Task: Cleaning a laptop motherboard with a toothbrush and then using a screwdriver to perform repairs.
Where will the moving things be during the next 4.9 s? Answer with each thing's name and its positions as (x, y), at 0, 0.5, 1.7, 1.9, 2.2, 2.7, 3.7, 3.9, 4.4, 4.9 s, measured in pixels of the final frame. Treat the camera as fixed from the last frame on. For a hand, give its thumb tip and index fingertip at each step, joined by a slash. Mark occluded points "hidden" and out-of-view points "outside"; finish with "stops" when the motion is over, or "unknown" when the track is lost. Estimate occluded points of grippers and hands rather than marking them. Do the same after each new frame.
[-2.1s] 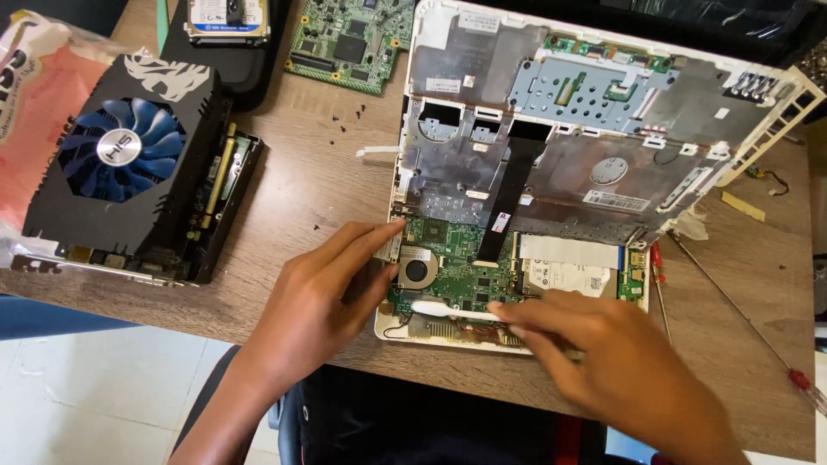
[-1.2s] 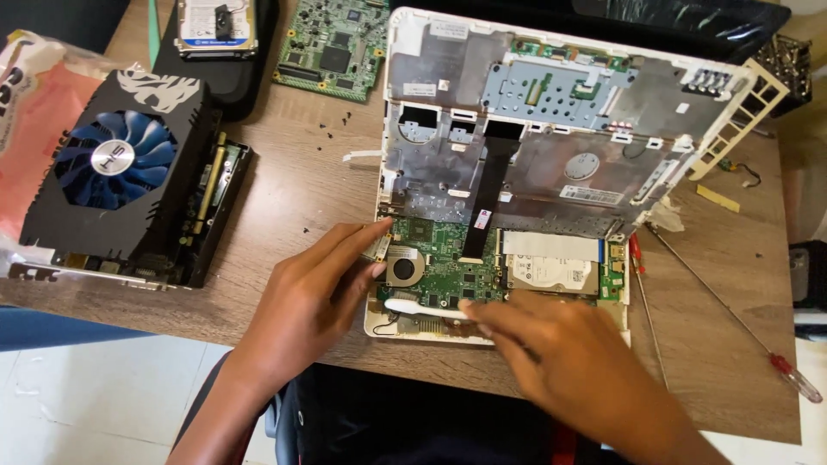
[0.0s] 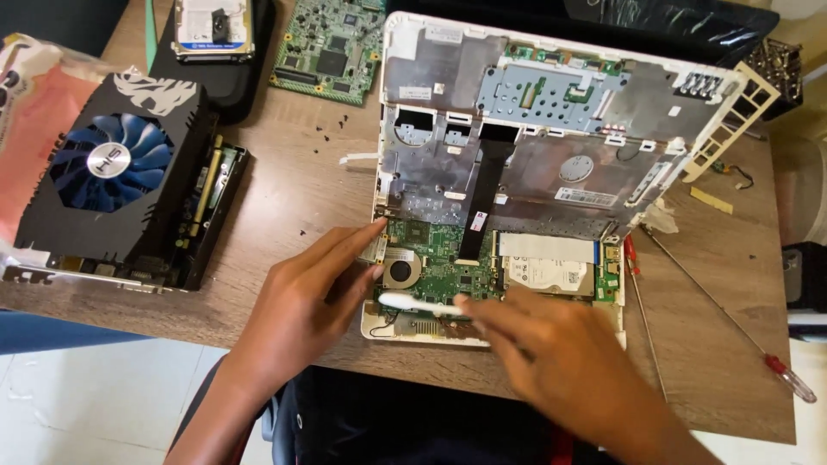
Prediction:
right hand: (480, 328)/(453, 307) (485, 336)/(459, 308) (490, 337)/(459, 314) (496, 333)/(465, 305) (498, 333)/(463, 311) (490, 335)/(457, 313) (486, 333)/(455, 310) (499, 329)/(468, 307) (496, 332)/(465, 309) (481, 331)/(452, 311)

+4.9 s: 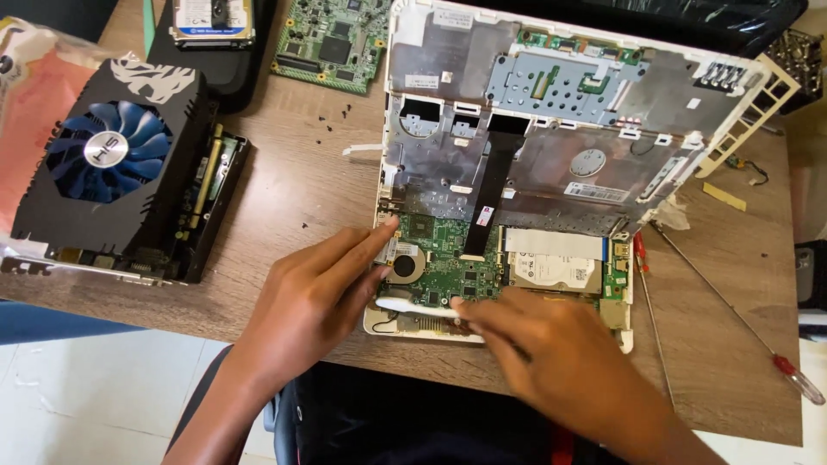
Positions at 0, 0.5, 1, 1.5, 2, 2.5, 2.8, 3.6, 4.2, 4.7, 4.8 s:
white and pink toothbrush: (451, 313) (465, 309) (447, 320) (458, 313) (467, 312) (456, 312) (461, 312) stops
left hand: (388, 273)/(393, 220) (379, 271)/(390, 215) (378, 271)/(392, 214) (377, 271)/(393, 211) (378, 267)/(392, 208) (375, 269)/(392, 211) (374, 269)/(394, 211) (370, 272)/(395, 211) (377, 266)/(391, 205) stops
right hand: (484, 328)/(455, 307) (499, 330)/(472, 305) (477, 337)/(453, 313) (494, 334)/(462, 307) (503, 332)/(471, 307) (489, 332)/(459, 310) (491, 334)/(462, 308) (497, 331)/(467, 303) (498, 328)/(467, 300) (488, 328)/(460, 311) (493, 330)/(463, 304)

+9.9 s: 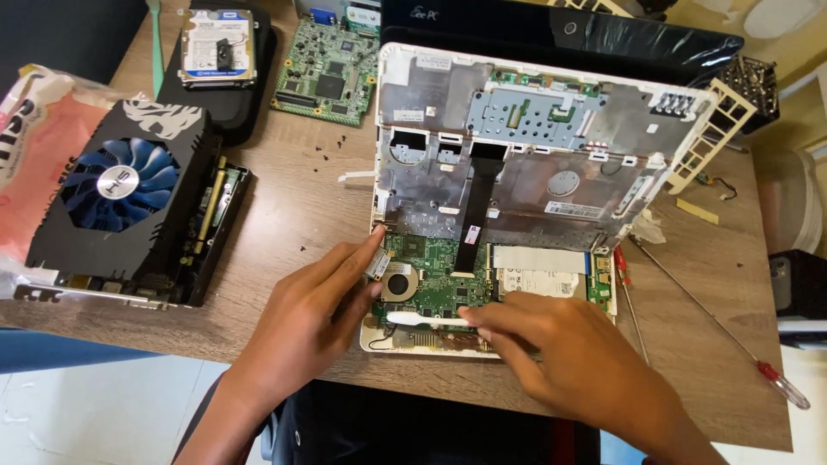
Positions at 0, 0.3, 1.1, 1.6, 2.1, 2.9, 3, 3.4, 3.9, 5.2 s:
white and pink toothbrush: (460, 322) (457, 324) (449, 328) (446, 328) (468, 327) (478, 322) (462, 329) (465, 336) (486, 333) (496, 316)
right hand: (487, 339)/(459, 321) (488, 340)/(456, 323) (482, 343)/(452, 325) (474, 345)/(448, 324) (503, 345)/(466, 323) (496, 337)/(466, 306) (480, 346)/(462, 336) (483, 360)/(498, 369) (504, 358)/(502, 358) (514, 344)/(495, 334)

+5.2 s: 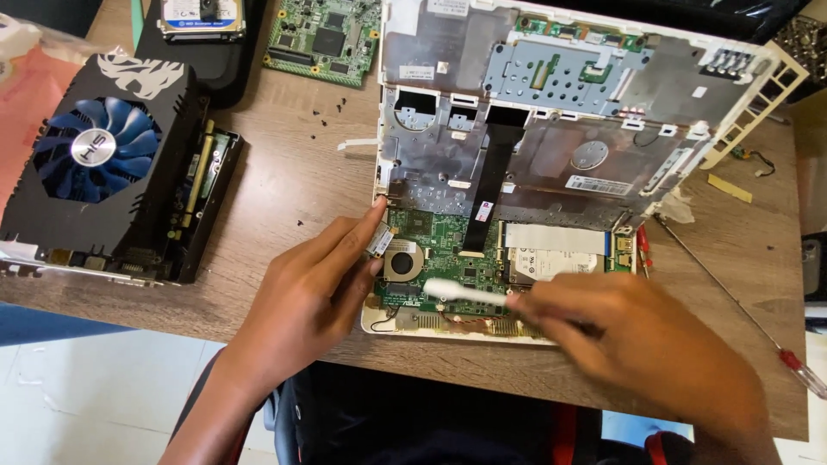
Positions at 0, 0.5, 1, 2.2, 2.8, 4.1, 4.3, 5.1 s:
white and pink toothbrush: (507, 300) (514, 306) (518, 304) (545, 274) (545, 279) (473, 308) (460, 305) (467, 313)
left hand: (377, 269)/(381, 200) (375, 268)/(384, 201) (376, 268)/(385, 201) (377, 270)/(384, 203) (375, 269)/(384, 202) (382, 279)/(394, 208) (388, 270)/(401, 196) (382, 277)/(382, 197)
right hand: (525, 329)/(505, 318) (538, 328)/(520, 319) (539, 329)/(526, 316) (580, 296)/(555, 280) (574, 301)/(547, 289) (494, 329)/(486, 331) (488, 326)/(475, 328) (494, 328)/(475, 322)

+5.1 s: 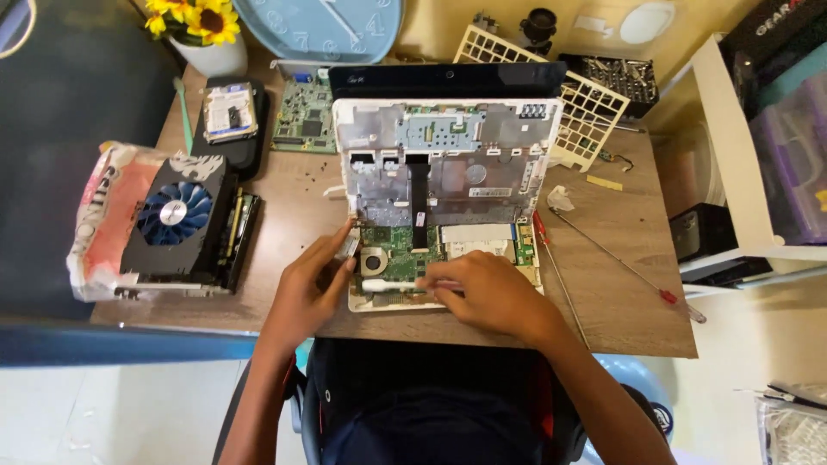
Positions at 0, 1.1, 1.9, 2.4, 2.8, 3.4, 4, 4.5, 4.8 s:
white and pink toothbrush: (415, 284) (414, 274) (443, 277) (414, 294) (441, 290) (443, 270) (450, 278) (444, 276) (423, 275)
right hand: (432, 290)/(422, 290) (439, 286)/(418, 279) (468, 289)/(442, 277) (438, 303)/(416, 298) (470, 299)/(440, 289) (463, 280)/(434, 273) (475, 286)/(450, 283) (468, 282)/(441, 281) (445, 284)/(423, 280)

